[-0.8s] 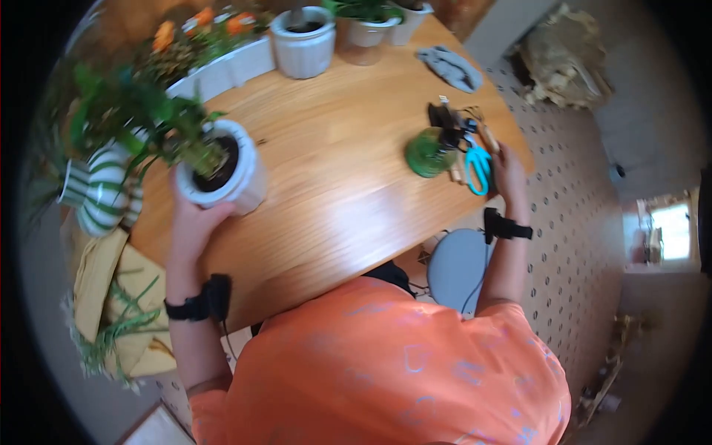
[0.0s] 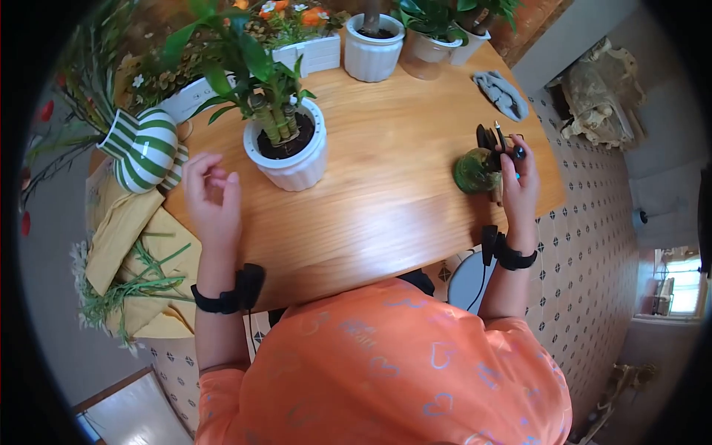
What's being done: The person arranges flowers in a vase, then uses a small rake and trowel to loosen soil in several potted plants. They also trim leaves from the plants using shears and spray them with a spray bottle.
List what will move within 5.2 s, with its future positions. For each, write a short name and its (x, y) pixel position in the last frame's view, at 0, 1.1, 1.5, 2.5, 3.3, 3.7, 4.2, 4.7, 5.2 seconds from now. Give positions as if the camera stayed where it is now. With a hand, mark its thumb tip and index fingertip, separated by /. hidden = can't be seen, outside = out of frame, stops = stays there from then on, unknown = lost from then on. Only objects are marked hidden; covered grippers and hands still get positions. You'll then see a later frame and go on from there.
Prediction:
green glass spray bottle with black pump: (481, 167) (325, 204) (316, 210) (274, 215) (315, 199) (310, 221) (444, 173) (471, 156) (467, 154)
left hand: (244, 177)/(226, 150) (341, 195)/(330, 178) (328, 200)/(335, 185) (295, 191)/(287, 180) (345, 174)/(328, 168) (337, 204)/(333, 188) (385, 195)/(382, 163) (330, 195)/(334, 178) (277, 196)/(286, 183)
right hand: (502, 155)/(510, 137) (305, 110)/(310, 87) (296, 127)/(301, 109) (259, 99)/(281, 82) (339, 82)/(357, 71) (312, 153)/(333, 124) (463, 149)/(481, 138) (489, 136)/(504, 129) (510, 148)/(526, 139)

